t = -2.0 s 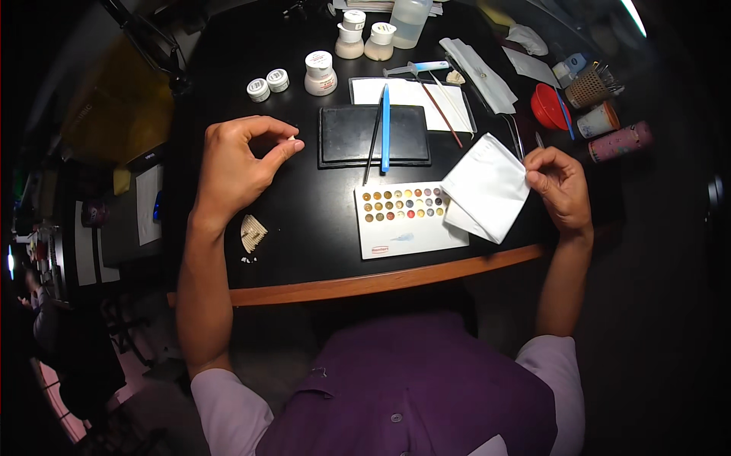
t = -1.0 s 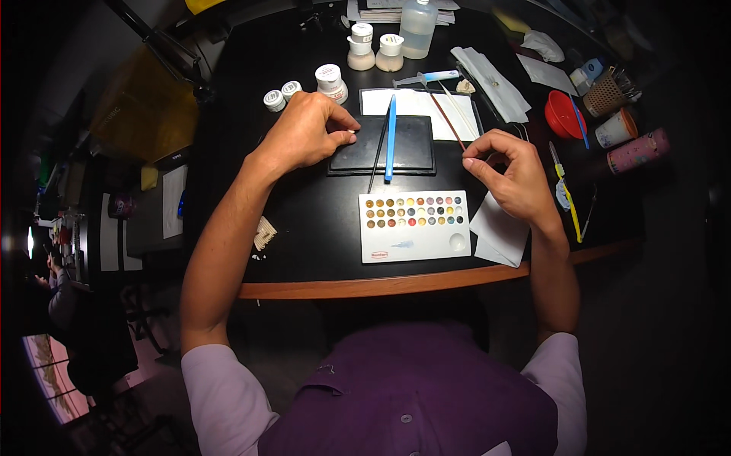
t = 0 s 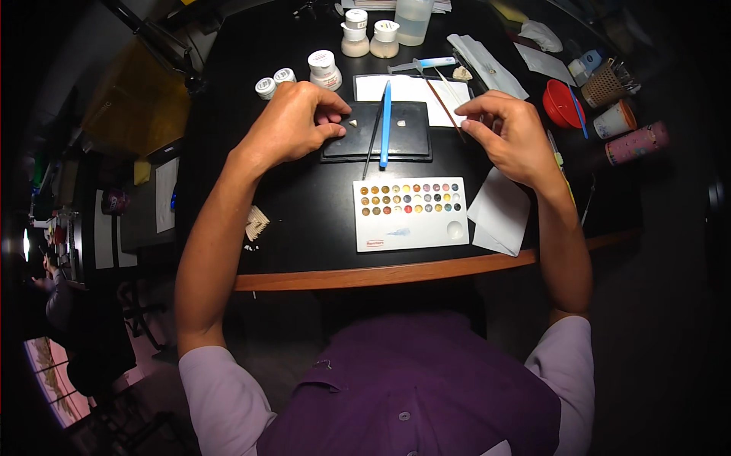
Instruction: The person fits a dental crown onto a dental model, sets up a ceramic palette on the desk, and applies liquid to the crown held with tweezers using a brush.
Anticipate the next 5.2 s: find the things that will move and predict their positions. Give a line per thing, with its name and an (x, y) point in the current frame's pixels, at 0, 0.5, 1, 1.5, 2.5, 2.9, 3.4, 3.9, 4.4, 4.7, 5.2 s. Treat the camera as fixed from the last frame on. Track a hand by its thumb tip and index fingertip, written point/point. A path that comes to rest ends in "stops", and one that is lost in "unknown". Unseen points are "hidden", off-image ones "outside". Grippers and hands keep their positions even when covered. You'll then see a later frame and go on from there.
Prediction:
folded white tissue: (500, 212) (505, 207) (530, 198) (566, 217) (544, 227) (535, 254) (498, 212) (494, 209) (484, 197) (482, 205) (482, 205)
white ceramic stain palette: (411, 213) (411, 213) (411, 213) (411, 213) (411, 213) (411, 213) (411, 213) (430, 213) (433, 214) (416, 211) (416, 211)
left hand: (339, 130)/(343, 112) (364, 159)/(373, 135) (457, 208)/(457, 192) (551, 248)/(530, 237) (519, 228)/(530, 215) (520, 267)/(537, 258) (402, 246)/(426, 168) (413, 246)/(455, 168) (417, 243)/(460, 160) (421, 249)/(441, 166) (280, 96)/(263, 70)
right hand: (467, 125)/(462, 114) (498, 238)/(502, 223) (525, 226)/(528, 217) (569, 229)/(570, 215) (539, 257)/(553, 223) (531, 274)/(545, 266) (525, 217)/(544, 203) (490, 233)/(526, 178) (472, 231)/(507, 171) (494, 225)/(518, 178) (500, 214)/(506, 182)

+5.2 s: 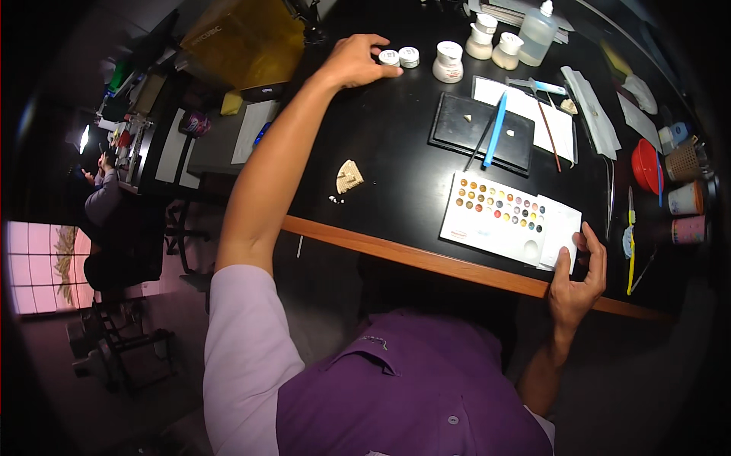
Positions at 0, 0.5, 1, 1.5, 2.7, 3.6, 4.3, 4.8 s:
small white jar: (388, 60) (362, 154) (403, 225) (402, 220) (405, 221) (414, 201) stops
round white jar lid: (388, 55) (361, 145) (405, 220) (404, 213) (481, 189) (575, 234) stops
left hand: (397, 73)/(385, 44) (368, 164)/(365, 128) (403, 230)/(386, 201) (407, 230)/(374, 176) (414, 233)/(377, 182) (413, 223)/(401, 168) (307, 164)/(308, 130) (306, 177)/(302, 162)
right hand: (569, 252)/(584, 223) (561, 256)/(567, 237) (397, 231)/(408, 223) (405, 241)/(390, 231) (487, 210)/(470, 159) (574, 246)/(588, 220) (528, 144)/(528, 138) (478, 126)/(476, 116)

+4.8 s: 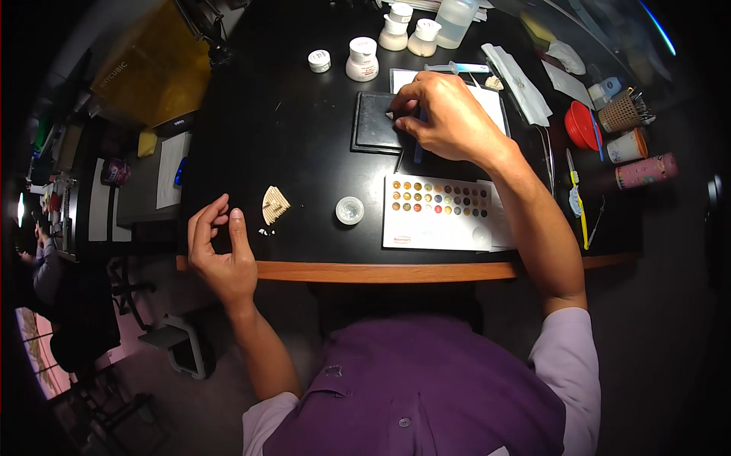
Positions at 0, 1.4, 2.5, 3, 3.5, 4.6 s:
beige honeycomb firing tray piece: (274, 204) (275, 205) (307, 147) (307, 148) (290, 157) (290, 157)
left hand: (232, 211)/(225, 195) (288, 220)/(281, 168) (333, 165)/(312, 131) (336, 167)/(309, 128) (285, 132)/(270, 117) (274, 132)/(269, 124)
right hand: (402, 120)/(399, 110) (425, 105)/(428, 103) (494, 129)/(494, 129) (490, 131)/(490, 131) (488, 134)/(487, 133) unknown

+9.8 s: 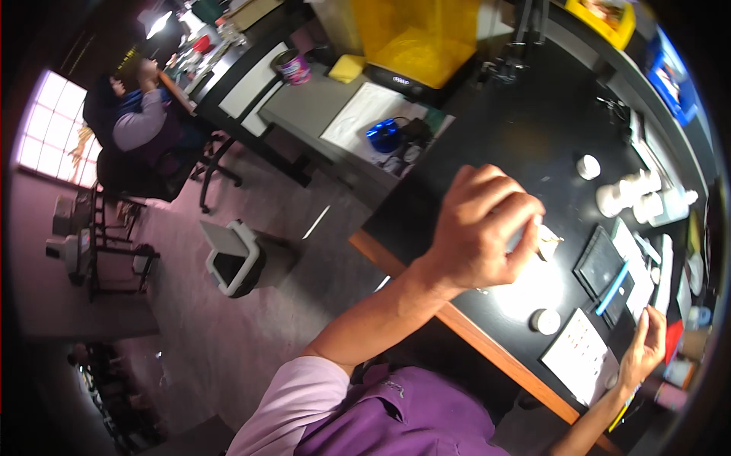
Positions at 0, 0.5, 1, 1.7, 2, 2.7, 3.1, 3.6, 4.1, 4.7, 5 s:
small white dental crown: hidden hidden hidden (625, 303) hidden hidden hidden (611, 301) (608, 296) stops
left hand: (529, 215)/(532, 213) (503, 214)/(532, 181) (531, 241)/(562, 196) (605, 278)/(614, 275) (600, 270)/(609, 268) (600, 276)/(615, 276) (600, 282)/(621, 279) (591, 294)/(613, 300) (596, 295)/(607, 287) (596, 296)/(605, 286) (597, 289)/(604, 286)
right hand: (646, 316)/(646, 311) (638, 309)/(640, 306) (629, 308)/(633, 304) (621, 305)/(651, 281) (615, 302)/(644, 279) (607, 302)/(638, 275) (609, 304)/(642, 276) (606, 306)/(645, 268) (616, 305)/(644, 272) (612, 308)/(632, 278) (613, 303)/(613, 295)

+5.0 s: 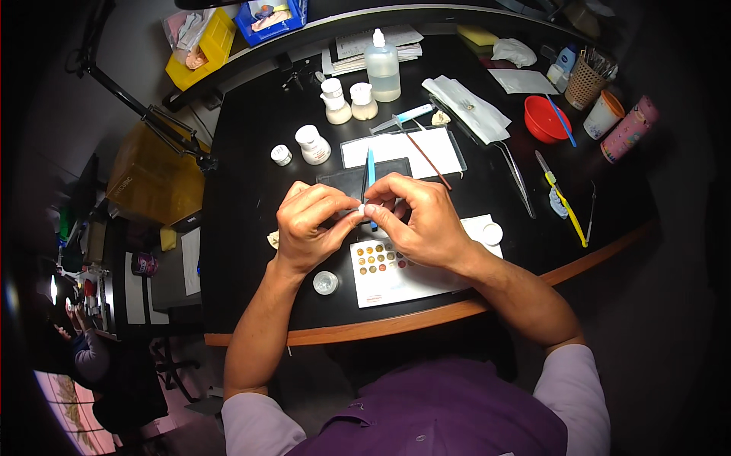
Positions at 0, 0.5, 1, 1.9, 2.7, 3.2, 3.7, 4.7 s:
small white dental crown: (362, 209) (364, 213) hidden hidden (369, 216) (360, 218) (342, 208) (291, 184)
beige honeycomb firing tray piece: (273, 239) (273, 239) (273, 239) (299, 243) hidden hidden hidden (299, 242)
thin metal locking tweezers: (592, 211) (592, 211) (592, 211) (592, 211) (592, 211) (592, 211) (592, 211) (597, 194)
left hand: (361, 213)/(353, 207) (362, 213)/(356, 212) (224, 200)/(234, 204) (287, 249)/(288, 232) (363, 225)/(371, 208) (358, 223)/(355, 214) (345, 214)/(341, 204) (293, 186)/(286, 183)
right hand: (370, 208)/(370, 201) (363, 217)/(371, 214) (388, 197)/(393, 197) (400, 188)/(404, 187) (370, 225)/(369, 160) (367, 224)/(360, 167) (382, 235)/(347, 208) (590, 203)/(594, 208)

